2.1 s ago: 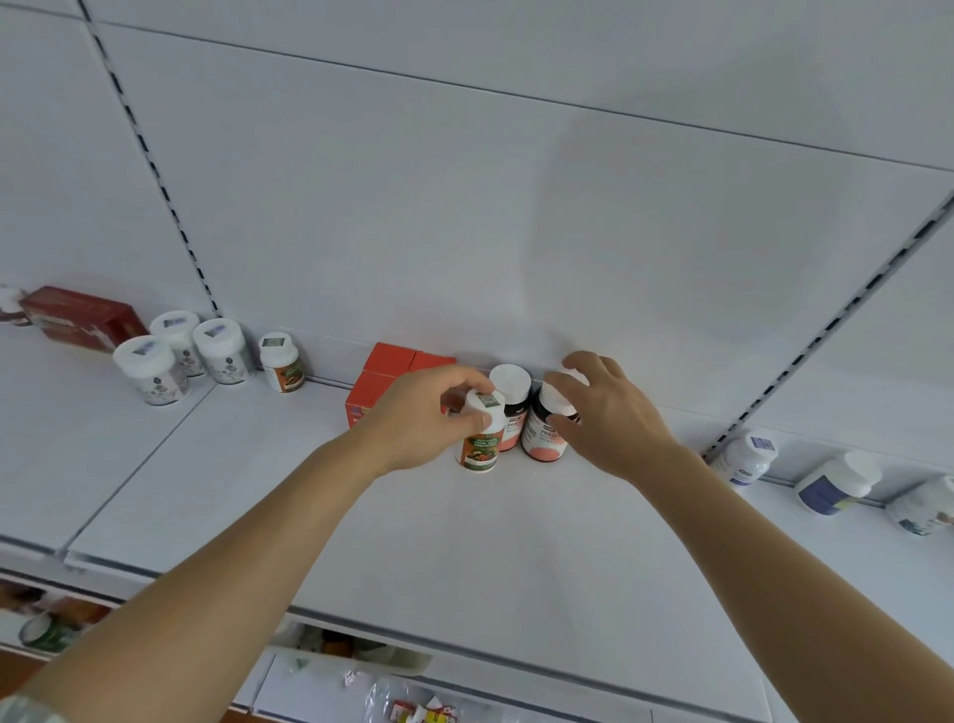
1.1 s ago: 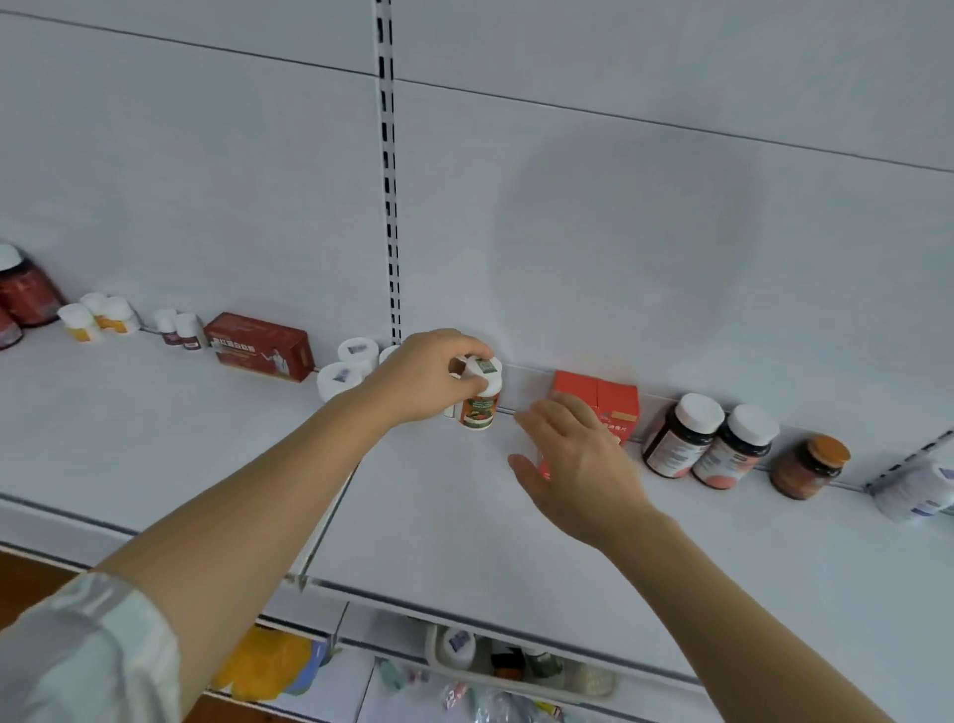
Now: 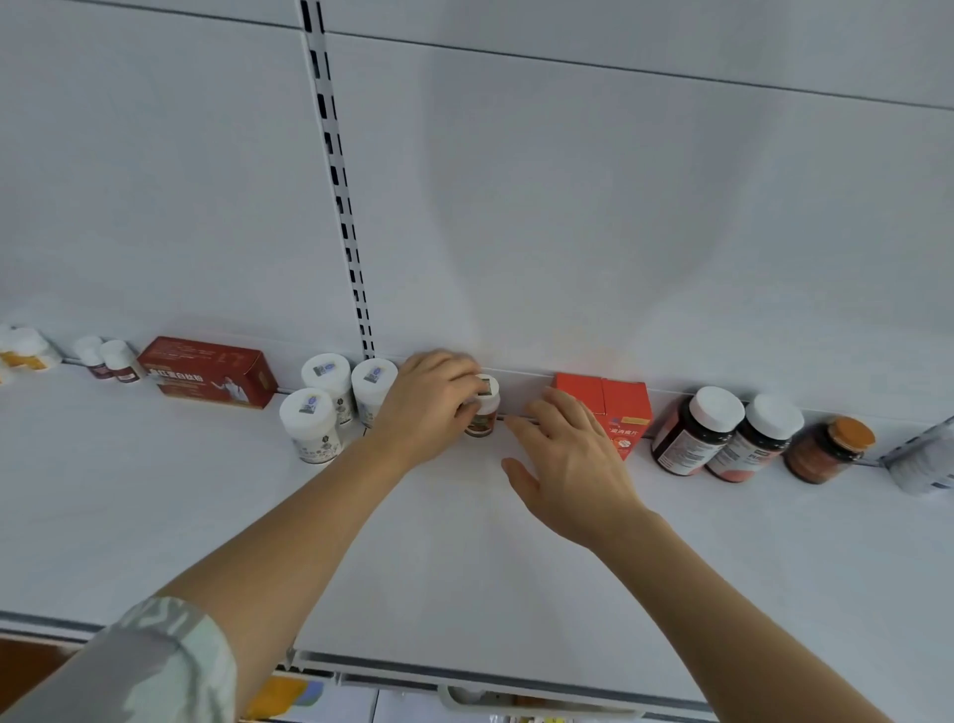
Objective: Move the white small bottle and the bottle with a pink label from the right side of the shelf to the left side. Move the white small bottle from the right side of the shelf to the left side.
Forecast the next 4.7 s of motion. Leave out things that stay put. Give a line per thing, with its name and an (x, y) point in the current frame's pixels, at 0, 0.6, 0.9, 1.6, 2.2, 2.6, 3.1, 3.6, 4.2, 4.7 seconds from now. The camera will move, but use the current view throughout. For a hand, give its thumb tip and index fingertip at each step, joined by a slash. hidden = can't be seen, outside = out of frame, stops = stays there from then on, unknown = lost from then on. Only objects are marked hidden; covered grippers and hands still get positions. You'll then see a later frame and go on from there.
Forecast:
left hand: (470, 403)/(482, 391) (487, 401)/(488, 380) (579, 402)/(565, 363) outside outside outside outside outside outside outside
right hand: (514, 458)/(520, 425) (539, 470)/(551, 423) (610, 485)/(633, 430) outside outside outside outside outside outside outside

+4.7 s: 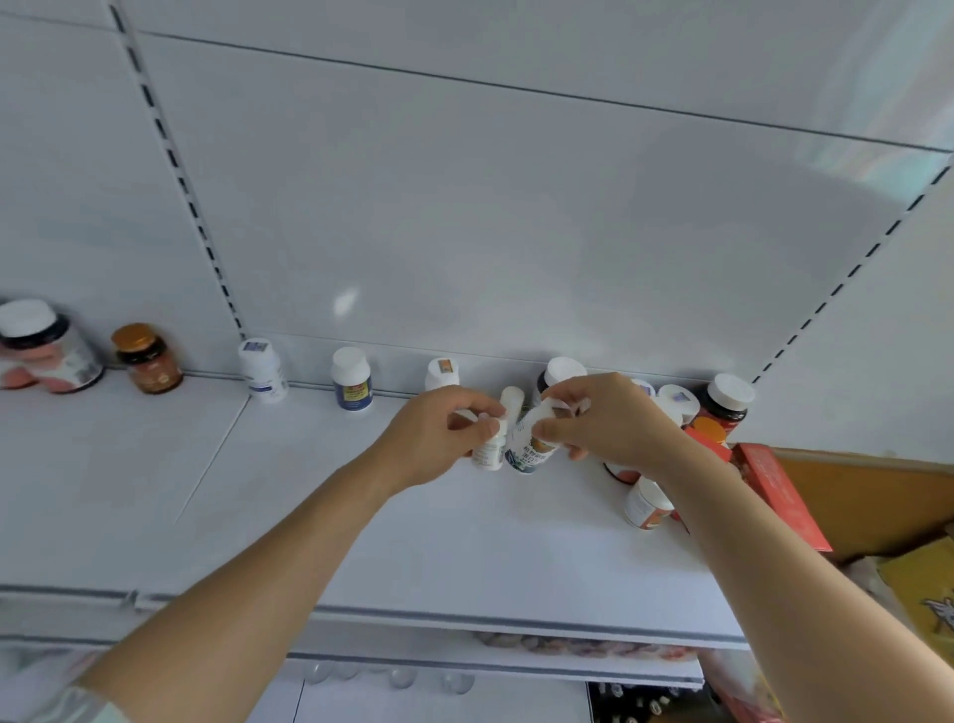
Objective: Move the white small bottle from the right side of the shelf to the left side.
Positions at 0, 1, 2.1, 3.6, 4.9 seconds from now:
small white bottle with yellow label: (489, 443) (393, 454) (410, 421) (379, 435) outside
white bottle with brown cap sticker: (534, 437) (478, 408) (471, 390) (468, 387) hidden
left hand: (495, 421)/(504, 414) (394, 431)/(400, 425) (413, 406)/(419, 397) (369, 402)/(383, 404) outside
right hand: (540, 426)/(548, 411) (488, 392)/(490, 377) (486, 395)/(487, 385) (384, 439)/(389, 407) outside

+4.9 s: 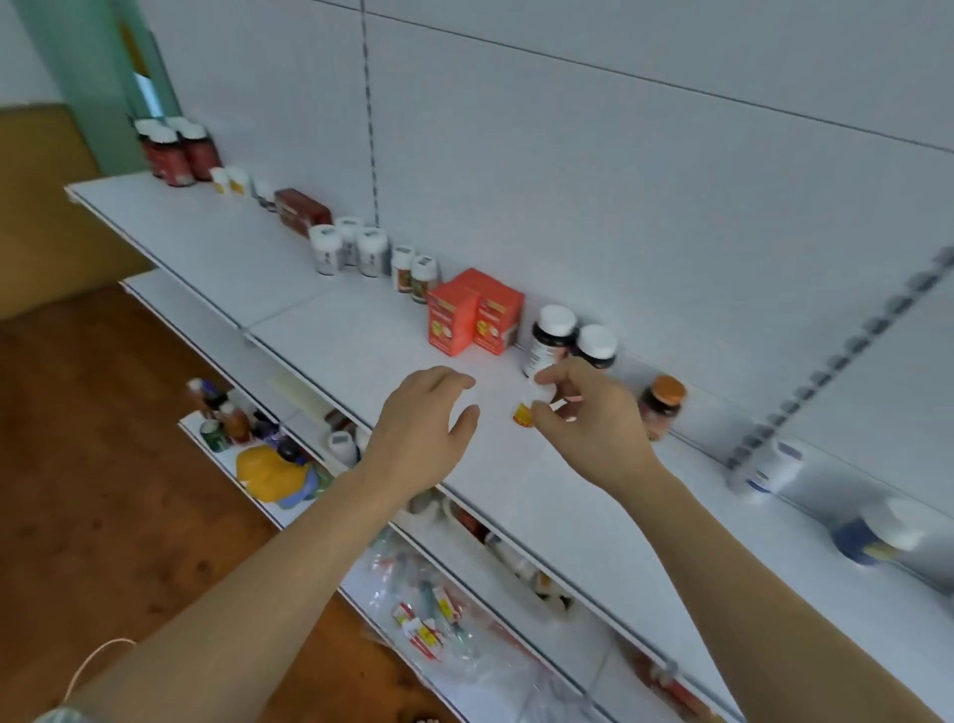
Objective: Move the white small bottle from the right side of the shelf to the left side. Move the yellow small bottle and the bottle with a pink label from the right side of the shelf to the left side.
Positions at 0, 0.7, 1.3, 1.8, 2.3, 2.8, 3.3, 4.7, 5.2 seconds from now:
small white bottle with yellow label: (532, 404) (214, 226) (173, 168) (191, 156) (193, 158) (189, 152) (189, 153) hidden hidden
left hand: (470, 407)/(467, 384) (188, 260)/(190, 245) (147, 196)/(154, 185) (174, 179)/(184, 173) (184, 182)/(198, 177) (186, 177)/(198, 173) (233, 191)/(257, 180) outside outside
right hand: (537, 407)/(537, 384) (249, 243)/(248, 232) (207, 188)/(209, 179) (225, 179)/(228, 174) (232, 189)/(230, 182) (229, 186)/(232, 177) (244, 208)/(272, 204) outside outside

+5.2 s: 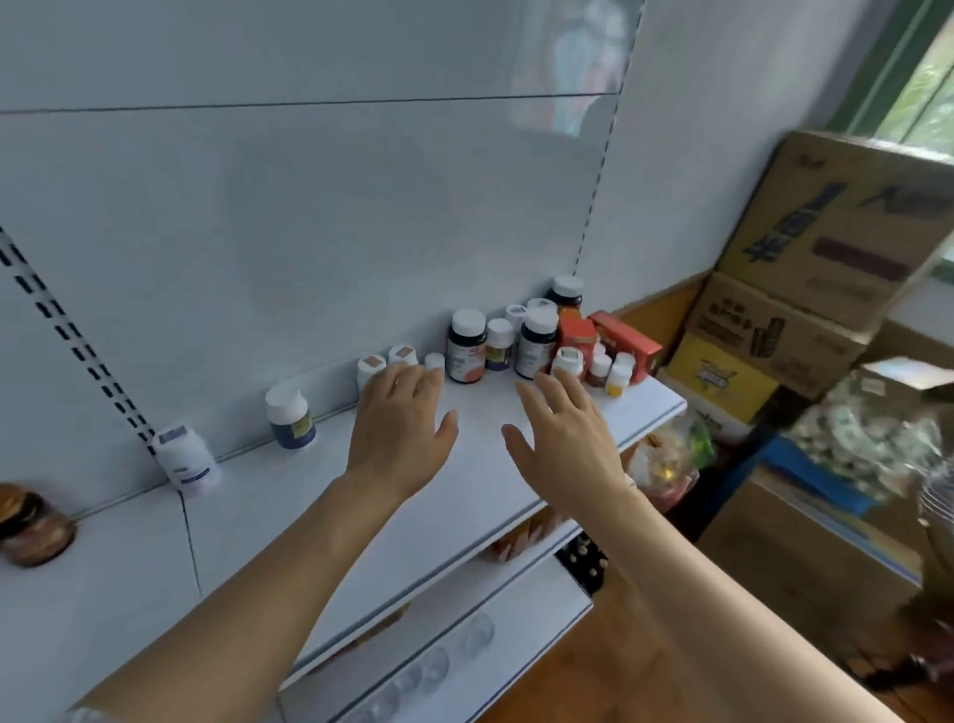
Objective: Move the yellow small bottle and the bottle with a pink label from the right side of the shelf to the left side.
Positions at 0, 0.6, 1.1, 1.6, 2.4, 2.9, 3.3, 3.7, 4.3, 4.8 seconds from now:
small white bottle with yellow label: (434, 364) (440, 363) (444, 362) (454, 330) (452, 356) (443, 399) (352, 469) (138, 621) outside outside
dark bottle with pink label: (465, 346) (465, 346) (466, 346) (481, 316) (482, 346) (468, 379) (384, 434) (198, 560) outside outside
left hand: (449, 411)/(431, 381) (445, 372)/(429, 373) (438, 368)/(436, 357) (439, 316)/(448, 302) (441, 345)/(439, 329) (435, 388)/(430, 368) (340, 464)/(337, 436) (120, 610)/(117, 574) outside outside
right hand: (506, 422)/(524, 377) (489, 334)/(483, 310) (478, 335)/(474, 324) (482, 281)/(474, 268) (473, 301)/(463, 291) (457, 334)/(449, 325) (369, 388)/(364, 375) (165, 523)/(167, 491) outside outside

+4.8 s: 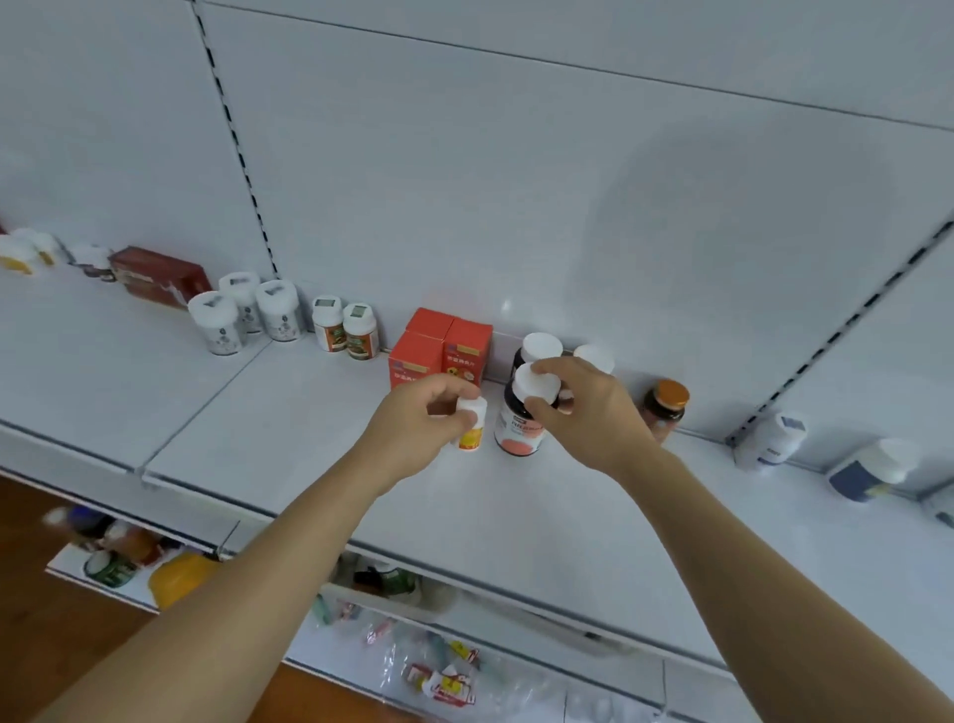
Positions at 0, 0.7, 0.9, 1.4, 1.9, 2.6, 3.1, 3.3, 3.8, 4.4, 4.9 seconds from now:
small white bottle with yellow label: (470, 425) (454, 420) (454, 419) (362, 415) (103, 388) outside outside (8, 279) (10, 276) (11, 271) (4, 271)
left hand: (469, 413)/(478, 393) (448, 410)/(458, 386) (448, 410)/(459, 387) (353, 408)/(356, 383) (62, 381)/(67, 355) outside outside outside outside outside outside/(23, 245)
right hand: (533, 400)/(535, 368) (530, 402)/(529, 374) (526, 405)/(528, 376) (410, 401)/(417, 371) (122, 384)/(177, 343) outside/(35, 258) outside/(21, 251) outside/(14, 257) outside/(26, 259) outside/(30, 259) outside/(62, 270)

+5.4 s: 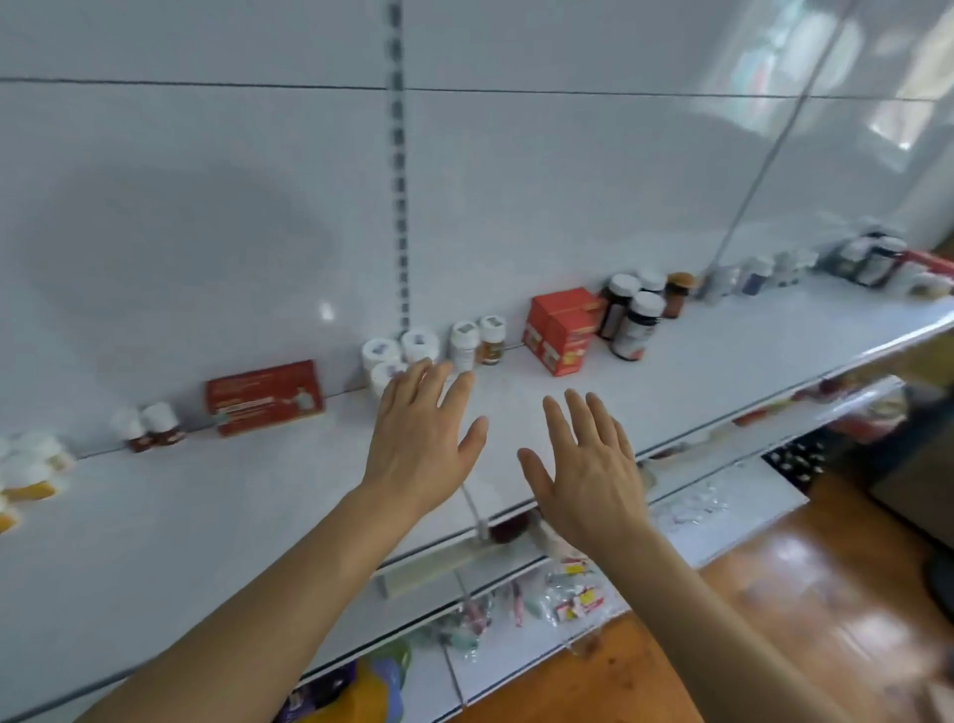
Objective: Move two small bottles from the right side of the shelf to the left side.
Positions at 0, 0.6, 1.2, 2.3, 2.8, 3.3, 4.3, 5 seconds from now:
white bottle with green and orange label: hidden (903, 282) (903, 282) (903, 282) (911, 286) (926, 290) (839, 323) (737, 367)
small white bottle with yellow label: hidden (941, 290) (941, 290) (941, 290) (936, 291) (946, 280) (860, 307) (737, 347)
left hand: (478, 418)/(461, 379) (814, 358)/(794, 330) outside/(937, 297) (925, 284)/(911, 267) (925, 279)/(918, 272) (935, 271)/(929, 267) (849, 301)/(838, 292) (744, 345)/(730, 335)
right hand: (525, 447)/(554, 403) (847, 386)/(876, 357) outside outside/(949, 281) (945, 300)/(948, 293) (952, 275)/(941, 269) (861, 296)/(857, 292) (740, 335)/(732, 332)

